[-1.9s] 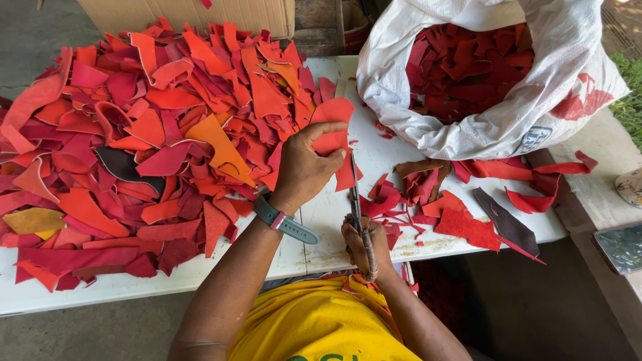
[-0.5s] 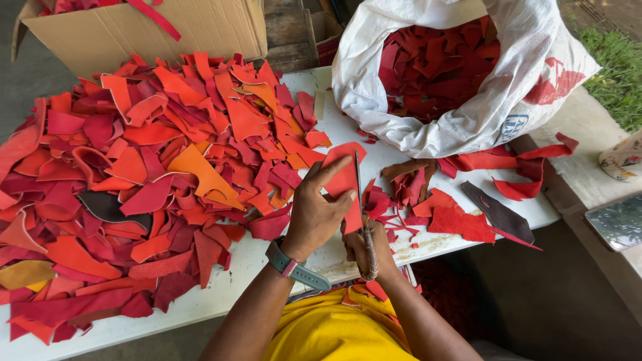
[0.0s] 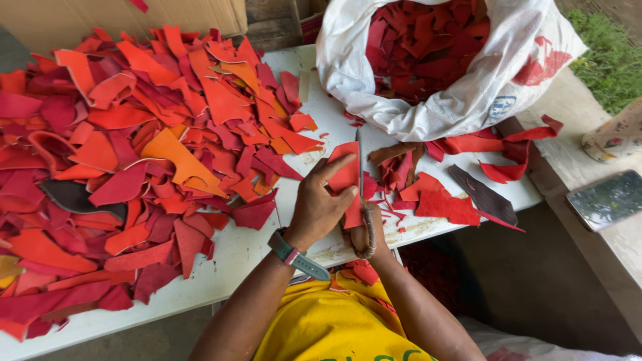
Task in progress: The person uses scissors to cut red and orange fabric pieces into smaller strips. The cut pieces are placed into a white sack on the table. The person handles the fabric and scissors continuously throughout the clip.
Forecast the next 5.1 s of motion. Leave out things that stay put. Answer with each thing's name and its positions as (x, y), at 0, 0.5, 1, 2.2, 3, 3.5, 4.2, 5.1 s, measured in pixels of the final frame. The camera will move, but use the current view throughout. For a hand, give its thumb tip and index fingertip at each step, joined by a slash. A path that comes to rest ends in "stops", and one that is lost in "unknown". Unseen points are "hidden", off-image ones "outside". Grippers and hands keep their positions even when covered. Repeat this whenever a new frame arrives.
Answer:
large scissors with wrapped handles: (362, 199) (419, 186) (430, 183) (413, 167) (403, 172) (386, 180) (364, 197) (382, 200)
orange-red oblong fabric piece: (346, 175) (108, 66) (113, 97) stops
crimson fabric strip: hidden (354, 199) (354, 199) (366, 190) (348, 190) (342, 165) (349, 150) (375, 169)
left hand: (354, 191)/(352, 157) (139, 67)/(124, 60) (335, 196)/(332, 188) (365, 201)/(365, 181) (337, 197)/(345, 170) (342, 181)/(348, 171) (349, 166)/(348, 145) (380, 181)/(377, 162)
right hand: (346, 204)/(343, 214) (400, 190)/(401, 206) (415, 189)/(410, 203) (375, 183)/(374, 182) (367, 196)/(368, 189) (352, 196)/(350, 196) (347, 210)/(346, 209) (361, 206)/(360, 213)

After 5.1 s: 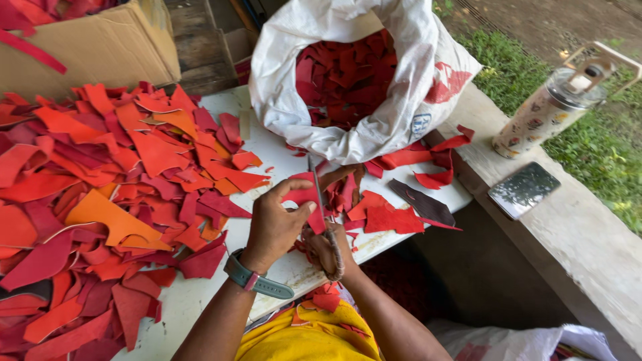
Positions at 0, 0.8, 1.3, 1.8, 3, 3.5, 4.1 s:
large scissors with wrapped handles: (324, 221) (318, 171) (348, 179) (299, 230) (378, 189) (383, 193) (378, 196)
crimson fabric strip: (306, 196) (301, 253) (282, 199) (263, 168) outside hidden hidden
left hand: (313, 205)/(308, 188) (300, 250)/(301, 243) (283, 216)/(282, 200) (275, 185)/(265, 160) (21, 152)/outside (303, 176)/(303, 174) (291, 191)/(284, 179)
right hand: (305, 231)/(305, 237) (296, 193)/(301, 202) (321, 189)/(319, 191) (288, 248)/(284, 238) (364, 199)/(361, 213) (370, 203)/(368, 217) (359, 204)/(359, 221)

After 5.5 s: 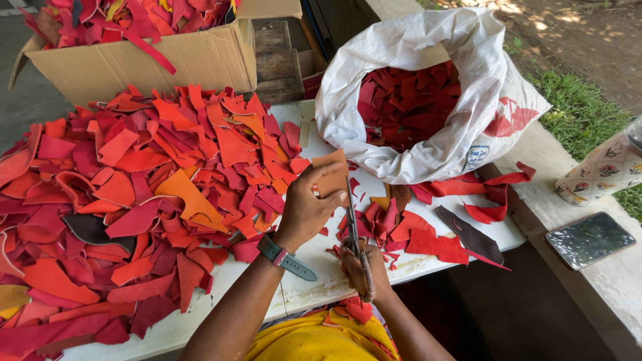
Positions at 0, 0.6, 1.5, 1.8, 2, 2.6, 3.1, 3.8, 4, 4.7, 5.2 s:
large scissors with wrapped handles: (354, 237) (358, 237) (422, 215) (438, 219) (432, 219) (420, 220) (396, 224) (380, 225) (369, 230) (357, 248) (358, 248)
tan fabric piece: (331, 173) (340, 190) (130, 124) (151, 123) stops
crimson tapered fabric piece: hidden hidden hidden hidden hidden (336, 228) (353, 233) (336, 227) (330, 210) (328, 189) (328, 189)
left hand: (343, 196)/(340, 167) (351, 208)/(349, 179) (141, 137)/(128, 115) (237, 150)/(226, 129) (352, 224)/(355, 212) (332, 220)/(329, 217) (344, 226)/(341, 221) (340, 224)/(336, 212) (332, 210)/(330, 193) (332, 193)/(332, 170) (333, 193)/(333, 170)
right hand: (343, 249)/(344, 262) (345, 244)/(347, 255) (405, 224)/(404, 237) (424, 227)/(418, 238) (418, 224)/(413, 237) (399, 224)/(398, 235) (368, 233)/(374, 242) (354, 235)/(358, 250) (353, 241)/(350, 250) (350, 266)/(351, 265) (348, 261)/(353, 275)

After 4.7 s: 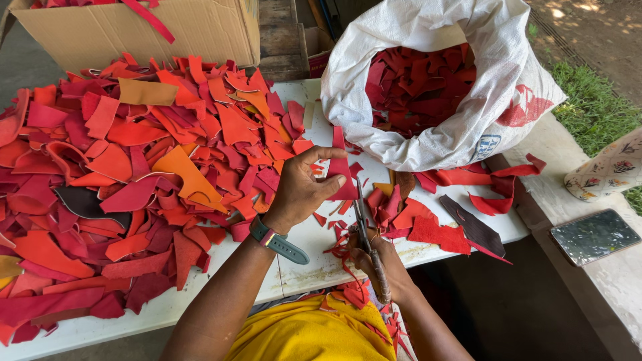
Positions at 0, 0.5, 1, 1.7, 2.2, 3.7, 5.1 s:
large scissors with wrapped handles: (364, 236) (364, 236) (422, 222) (438, 214) (438, 213) (388, 237) (441, 164)
crimson tapered fabric piece: (341, 173) (342, 174) (156, 74) (133, 103) stops
red narrow pointed fabric piece: hidden hidden hidden hidden (379, 208) (346, 179) (362, 208)
left hand: (343, 178)/(345, 154) (344, 178)/(345, 154) (162, 84)/(147, 62) (375, 199)/(381, 191) (361, 202)/(352, 202) (339, 187)/(344, 169) (344, 228)/(354, 200)
right hand: (356, 254)/(357, 253) (353, 249)/(357, 263) (406, 228)/(402, 239) (421, 219)/(420, 236) (418, 218)/(417, 235) (368, 246)/(369, 252) (404, 172)/(414, 172)

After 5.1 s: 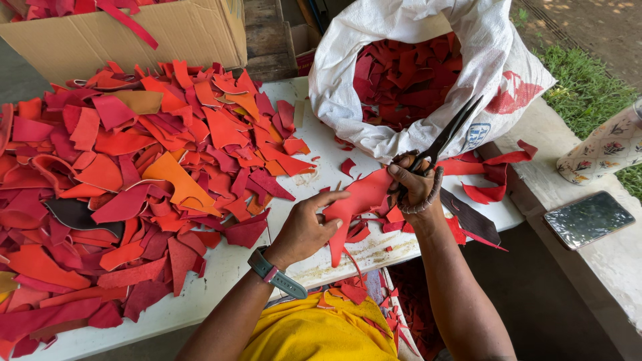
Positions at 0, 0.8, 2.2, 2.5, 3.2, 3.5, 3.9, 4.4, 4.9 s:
large scissors with wrapped handles: (429, 155) (380, 236) (367, 231) (369, 227) (370, 216) (359, 215) (366, 215) (389, 181) (352, 219)
red narrow pointed fabric piece: (353, 204) (313, 177) (332, 213) (334, 209) (347, 201) (349, 203) (344, 196) (342, 195) (325, 168)
left hand: (336, 224)/(345, 196) (307, 173)/(313, 162) (332, 203)/(339, 201) (340, 200)/(344, 196) (343, 187)/(343, 181) (344, 189)/(344, 181) (338, 188)/(331, 167) (338, 214)/(336, 208) (329, 183)/(328, 156)
right hand: (393, 165)/(403, 164) (376, 251)/(372, 260) (363, 252)/(368, 250) (366, 248)/(372, 255) (360, 233)/(357, 239) (343, 234)/(340, 238) (345, 228)/(346, 239) (363, 192)/(364, 206) (342, 241)/(337, 240)

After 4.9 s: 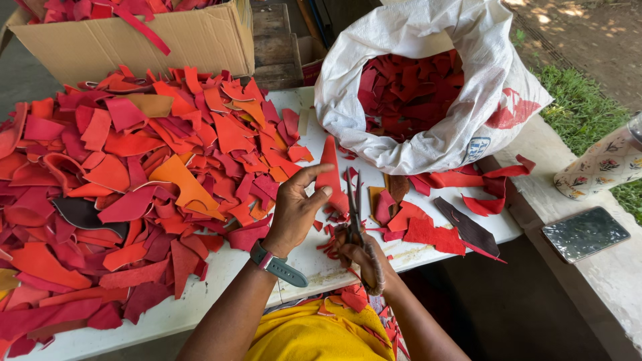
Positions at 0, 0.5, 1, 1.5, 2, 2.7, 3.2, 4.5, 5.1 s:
large scissors with wrapped handles: (355, 226) (350, 223) (402, 219) (423, 213) (425, 216) (386, 196) (379, 203) (342, 226) (343, 228)
red narrow pointed fabric piece: (331, 175) (328, 167) (173, 90) (97, 111) stops
red broad triangular fabric piece: hidden hidden (337, 201) (337, 201) (351, 202) (337, 199) (325, 177) (317, 160) (319, 161)
left hand: (333, 190)/(333, 164) (335, 186)/(332, 159) (192, 99)/(173, 98) (249, 166)/(248, 146) (333, 197)/(330, 185) (322, 193)/(322, 186) (330, 208)/(331, 172) (326, 184)/(321, 147) (331, 190)/(325, 150)
right hand: (345, 247)/(340, 247) (339, 239)/(341, 246) (385, 228)/(383, 238) (406, 221)/(405, 237) (403, 221)/(402, 231) (349, 213)/(359, 207) (352, 217)/(357, 226) (330, 244)/(328, 238) (331, 240)/(333, 249)

